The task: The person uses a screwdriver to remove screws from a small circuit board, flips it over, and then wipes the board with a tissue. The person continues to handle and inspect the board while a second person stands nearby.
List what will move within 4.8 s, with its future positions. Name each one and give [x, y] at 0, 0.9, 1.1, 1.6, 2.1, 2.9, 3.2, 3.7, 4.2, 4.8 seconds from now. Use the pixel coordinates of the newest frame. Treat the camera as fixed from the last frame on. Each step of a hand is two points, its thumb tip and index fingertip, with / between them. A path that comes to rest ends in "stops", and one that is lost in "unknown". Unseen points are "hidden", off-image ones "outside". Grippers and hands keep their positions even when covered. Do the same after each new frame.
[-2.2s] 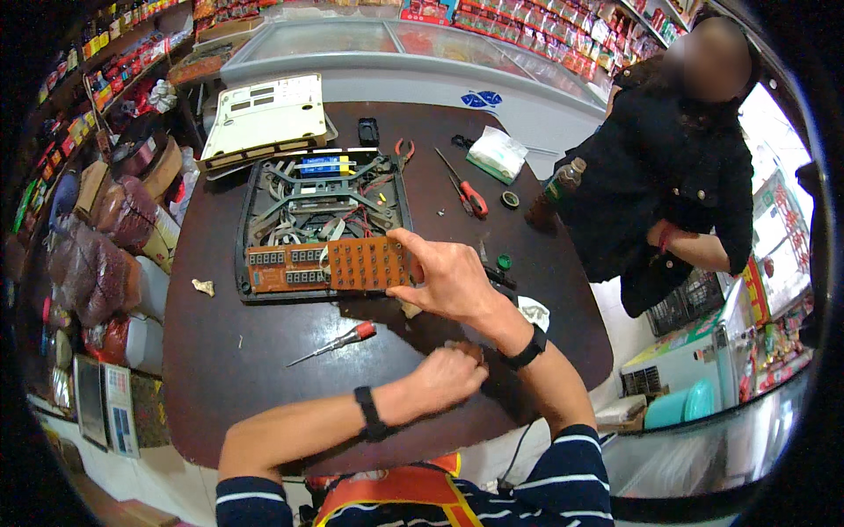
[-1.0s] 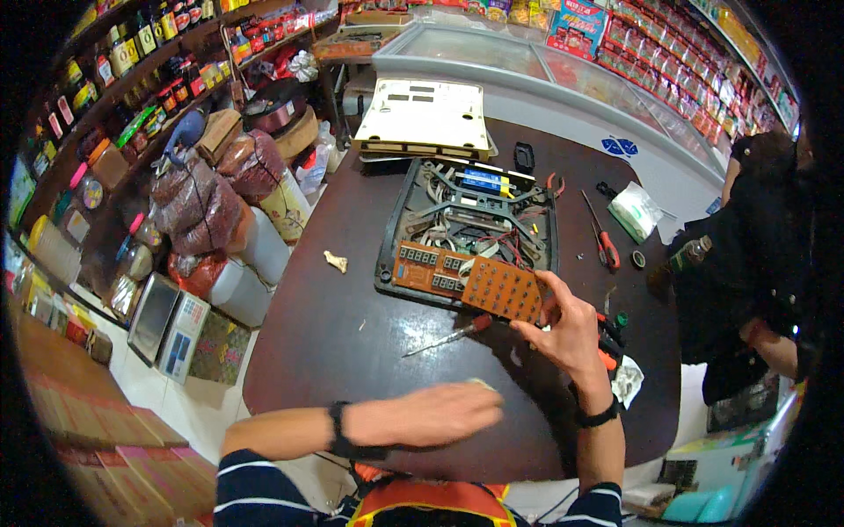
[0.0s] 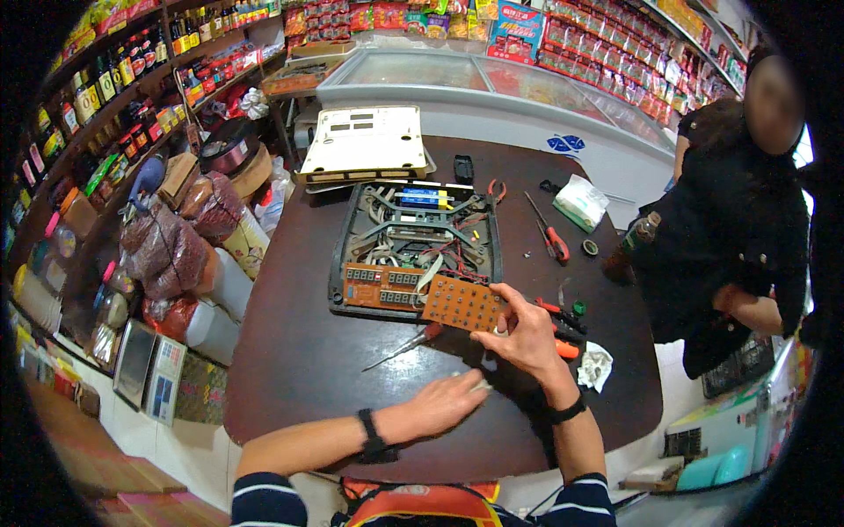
brown keypad circuit board: [464, 304] [435, 332] [439, 337] [443, 329] [447, 322] [453, 317] [461, 314] [474, 319] [476, 322] [470, 315]
white tissue wad: [489, 361] [489, 361] [489, 361] [469, 328] [439, 280] [440, 294] [440, 286] [471, 283] [473, 301] [453, 282]
stained crumpled tissue: [483, 386] [494, 396] stops
left hand: [475, 407]/[483, 391] [399, 340]/[406, 330] [429, 337]/[442, 325] [492, 333]/[497, 327] [423, 270]/[432, 262] [436, 299]/[439, 290] [442, 295]/[441, 285] [462, 312]/[474, 297] [461, 325]/[474, 312] [435, 308]/[456, 293]
right hand: [476, 335]/[493, 287] [443, 361]/[459, 313] [435, 362]/[450, 320] [439, 360]/[444, 354] [451, 350]/[474, 303] [454, 349]/[480, 290] [455, 343]/[482, 285] [454, 345]/[478, 293] [455, 346]/[477, 297] [468, 338]/[485, 292]

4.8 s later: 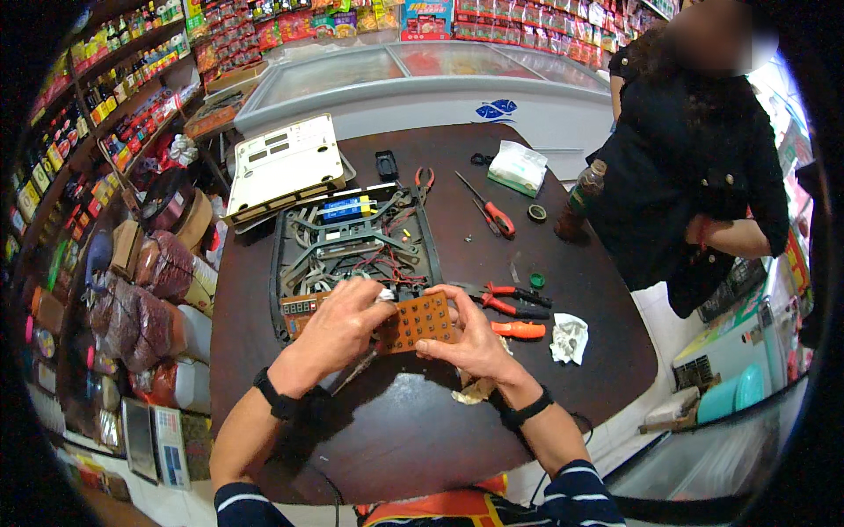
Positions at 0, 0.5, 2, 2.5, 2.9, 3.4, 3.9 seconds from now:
brown keypad circuit board: [414, 323] [416, 308] [407, 299] [406, 301] [406, 301] [398, 313] [403, 307]
white tissue wad: [385, 295] [329, 305] [358, 319] [359, 320] [359, 319] [368, 324] [339, 322]
left hand: [376, 324]/[392, 305] [348, 329]/[347, 323] [378, 338]/[380, 319] [377, 341]/[377, 317] [373, 340]/[378, 317] [371, 341]/[380, 330] [370, 318]/[353, 305]
right hand: [417, 347]/[426, 294] [421, 331]/[434, 280] [406, 323]/[423, 260] [407, 324]/[424, 263] [404, 324]/[423, 266] [397, 340]/[411, 279] [399, 332]/[419, 273]

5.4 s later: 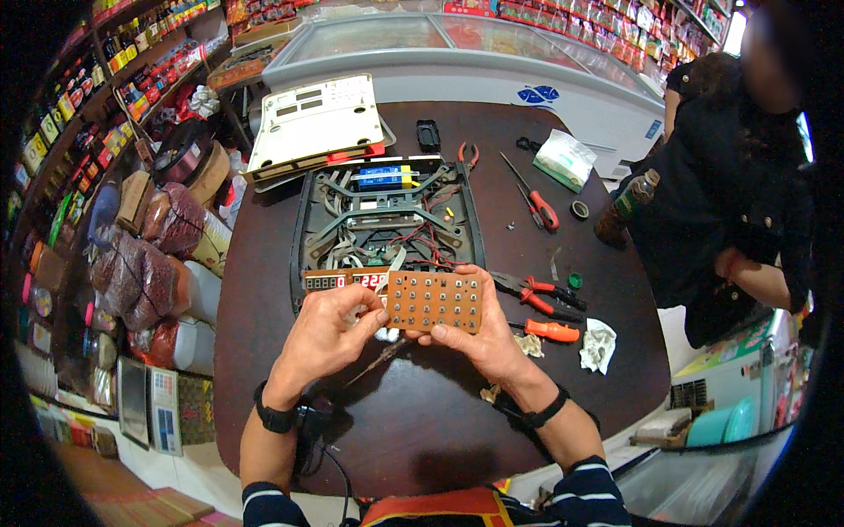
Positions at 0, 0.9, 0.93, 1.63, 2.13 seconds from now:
white tissue wad: [386, 333] hidden hidden [415, 286] [381, 276]
left hand: [382, 314]/[376, 310] [370, 302]/[376, 287] [367, 300]/[375, 286] [412, 292]/[420, 284] [378, 282]/[384, 271]
right hand: [433, 326]/[455, 268] [434, 326]/[451, 272] [434, 327]/[451, 272] [430, 338]/[432, 284] [449, 325]/[456, 267]

